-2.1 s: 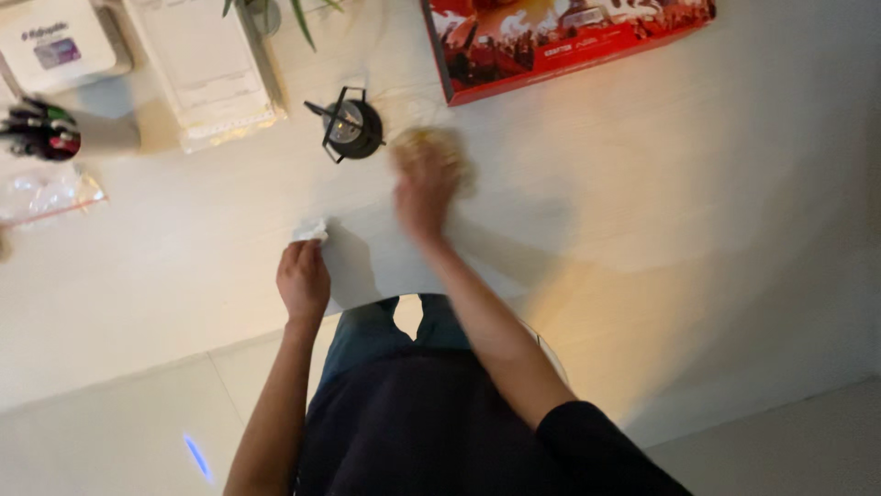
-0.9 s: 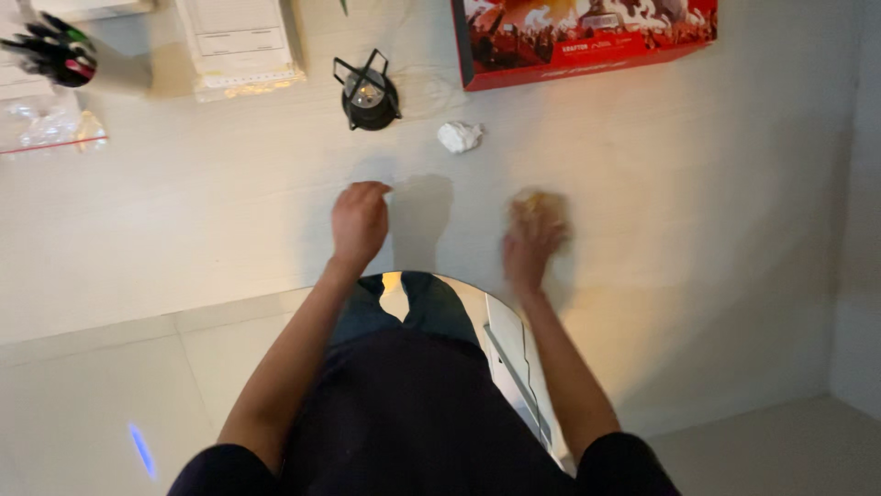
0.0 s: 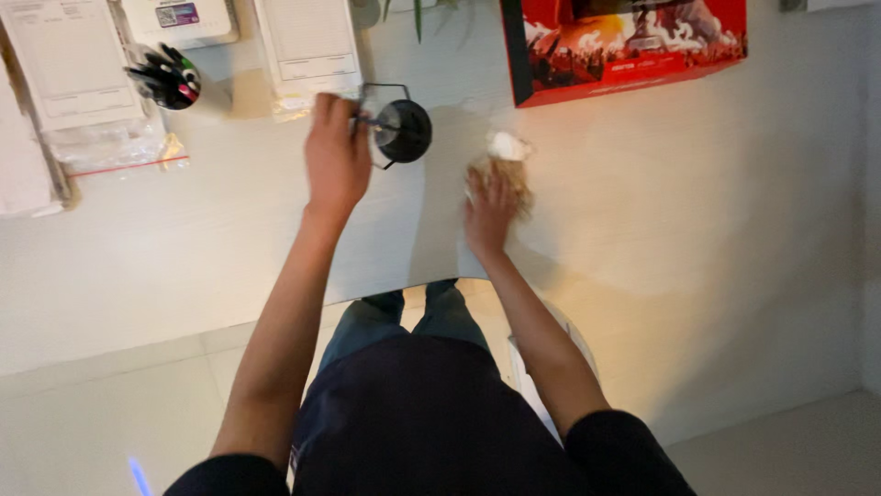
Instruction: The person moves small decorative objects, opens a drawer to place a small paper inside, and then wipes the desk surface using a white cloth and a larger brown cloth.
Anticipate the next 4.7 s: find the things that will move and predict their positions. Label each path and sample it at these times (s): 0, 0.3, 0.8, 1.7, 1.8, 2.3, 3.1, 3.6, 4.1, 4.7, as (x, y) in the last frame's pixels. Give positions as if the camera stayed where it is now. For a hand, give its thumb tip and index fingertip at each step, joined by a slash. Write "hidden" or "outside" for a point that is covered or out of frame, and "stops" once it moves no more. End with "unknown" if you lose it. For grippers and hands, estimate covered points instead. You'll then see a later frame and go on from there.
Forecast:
brown cloth: (500, 186) (376, 199) (547, 147) (433, 125) (462, 118) outside (467, 89) (437, 111) (412, 97) (487, 146)
black wire lantern: (394, 130) (294, 152) (321, 181) (322, 145) (325, 146) (342, 180) (285, 180) (291, 210) (306, 210) (429, 82)
left hand: (364, 121)/(358, 111) (245, 149)/(238, 143) (273, 170)/(269, 163) (282, 125)/(276, 117) (285, 125)/(278, 115) (306, 160)/(299, 152) (234, 174)/(226, 166) (237, 208)/(229, 199) (257, 205)/(249, 198) (422, 51)/(415, 40)
right hand: (468, 205)/(471, 170) (362, 232)/(340, 205) (516, 158)/(530, 127) (421, 166)/(396, 134) (442, 151)/(425, 116) outside (442, 116)/(435, 78) (423, 143)/(404, 110) (395, 129)/(375, 93) (462, 172)/(454, 134)

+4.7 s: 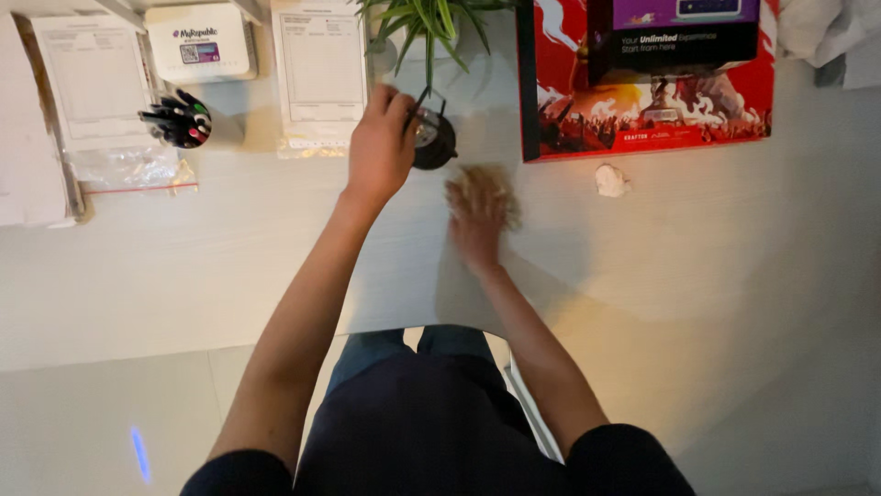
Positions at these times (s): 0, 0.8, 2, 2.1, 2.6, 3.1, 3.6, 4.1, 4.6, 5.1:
brown cloth: (482, 196) (478, 211) (422, 271) (469, 254) (356, 273) (506, 229) (312, 300) (305, 277) (393, 275) (238, 239)
left hand: (418, 116)/(412, 107) (438, 133)/(436, 118) (284, 149)/(265, 136) (280, 159)/(260, 145) (291, 284)/(285, 266) (290, 297)/(286, 282) (343, 306)/(331, 280) (325, 291)/(304, 265) (400, 302)/(400, 275) (261, 253)/(240, 233)
right hand: (455, 217)/(450, 182) (450, 234)/(449, 197) (406, 295)/(389, 266) (447, 271)/(441, 238) (338, 304)/(323, 275) (476, 240)/(489, 210) (346, 314)/(339, 282) (453, 307)/(466, 281) (443, 312)/(445, 295) (433, 311)/(431, 294)

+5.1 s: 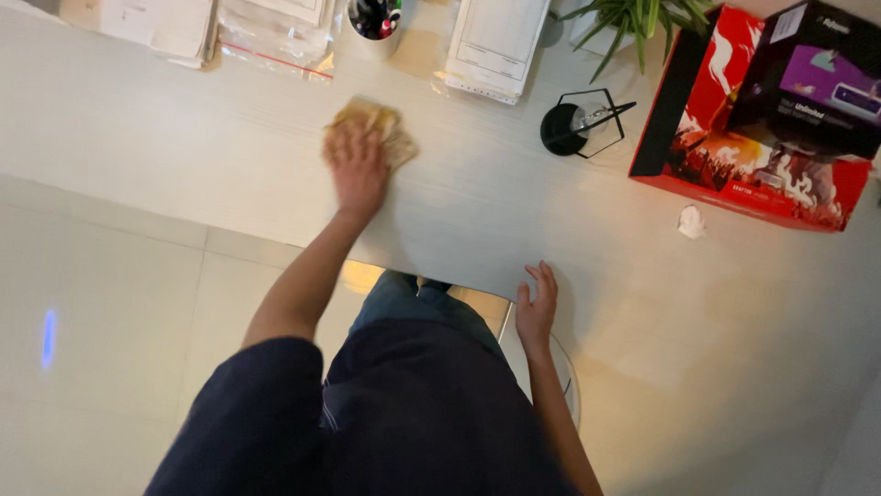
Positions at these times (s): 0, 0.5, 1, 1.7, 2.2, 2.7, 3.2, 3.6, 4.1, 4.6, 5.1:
brown cloth: (369, 135) (389, 244) (399, 122) (414, 90) (407, 215) (507, 195) (408, 145) (529, 233) (453, 135) (561, 269) (536, 236)
left hand: (384, 159)/(373, 130) (394, 265)/(399, 235) (412, 146)/(403, 111) (429, 116)/(421, 85) (409, 238)/(418, 206) (506, 218)/(517, 193) (420, 167)/(418, 136) (521, 258)/(537, 236) (459, 161)/(456, 129) (552, 277)/(564, 255) (427, 266)/(435, 259)
right hand: (524, 285)/(527, 269) (511, 285)/(514, 270) (507, 289)/(509, 273) (514, 286)/(516, 272) (518, 284)/(522, 268) (521, 286)/(524, 272) (528, 290)/(532, 276) (533, 296)/(537, 282) (540, 300)/(544, 286) (548, 282)/(568, 262) (491, 239)/(523, 213)

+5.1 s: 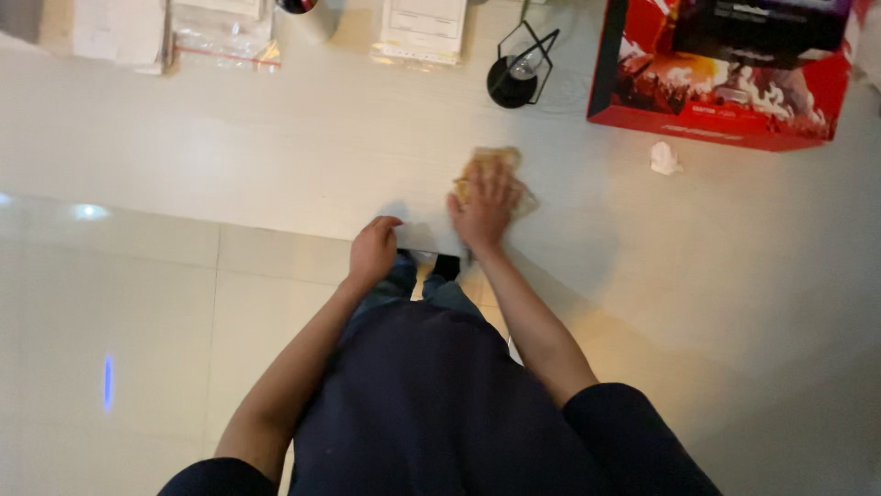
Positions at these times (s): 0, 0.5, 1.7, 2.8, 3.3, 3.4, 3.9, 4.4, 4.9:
brown cloth: (493, 183) (501, 247) (412, 178) (270, 149) (315, 209) (334, 196) (217, 198) (270, 143) (252, 220)
left hand: (391, 230)/(398, 223) (339, 257)/(344, 245) (209, 289)/(209, 275) (154, 289)/(158, 276) (199, 247)/(197, 223) (204, 251)/(200, 225) (181, 286)/(168, 262) (175, 287)/(162, 264) (206, 279)/(194, 257)
right hand: (450, 195)/(475, 163) (469, 255)/(482, 223) (382, 179)/(401, 160) (243, 165)/(257, 129) (292, 237)/(295, 198) (308, 212)/(316, 176) (201, 232)/(187, 194) (245, 162)/(245, 121) (242, 249)/(230, 216)

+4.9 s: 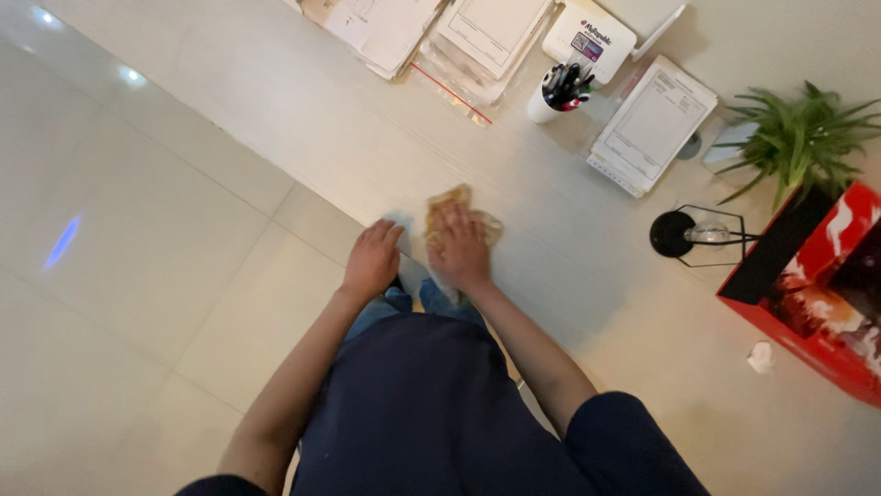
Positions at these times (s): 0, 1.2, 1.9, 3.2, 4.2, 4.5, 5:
brown cloth: (458, 225) (381, 184) (362, 173) (433, 178) (350, 81) (440, 129) (324, 107)
left hand: (395, 251)/(399, 227) (392, 213)/(385, 181) (365, 211)/(367, 175) (425, 210)/(439, 179) (358, 122)/(361, 88) (440, 166)/(444, 131) (337, 144)/(338, 109)
right hand: (433, 242)/(442, 209) (535, 282)/(540, 264) (475, 245)/(475, 233) (475, 237)/(475, 226) (477, 237)/(478, 227) (469, 233)/(471, 223) (468, 233)/(469, 222)

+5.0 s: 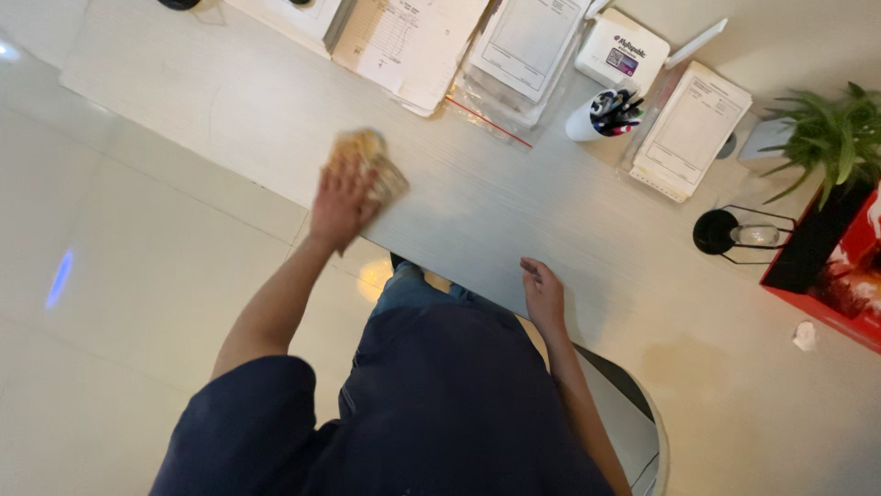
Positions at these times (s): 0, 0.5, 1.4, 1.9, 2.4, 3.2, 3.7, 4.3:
brown cloth: (363, 169) (438, 195) (443, 217) (334, 191) (417, 254) (338, 224) (222, 123) (148, 131)
left hand: (381, 204)/(376, 169) (446, 232)/(443, 198) (454, 253)/(450, 220) (365, 211)/(341, 186) (432, 287)/(425, 253) (342, 260)/(345, 225) (251, 149)/(228, 119) (182, 147)/(158, 118)
right hand: (527, 271)/(523, 259) (526, 274)/(522, 263) (518, 281)/(513, 269) (528, 285)/(523, 272) (521, 281)/(515, 271) (452, 261)/(449, 249) (421, 256)/(419, 244) (417, 252)/(416, 240)

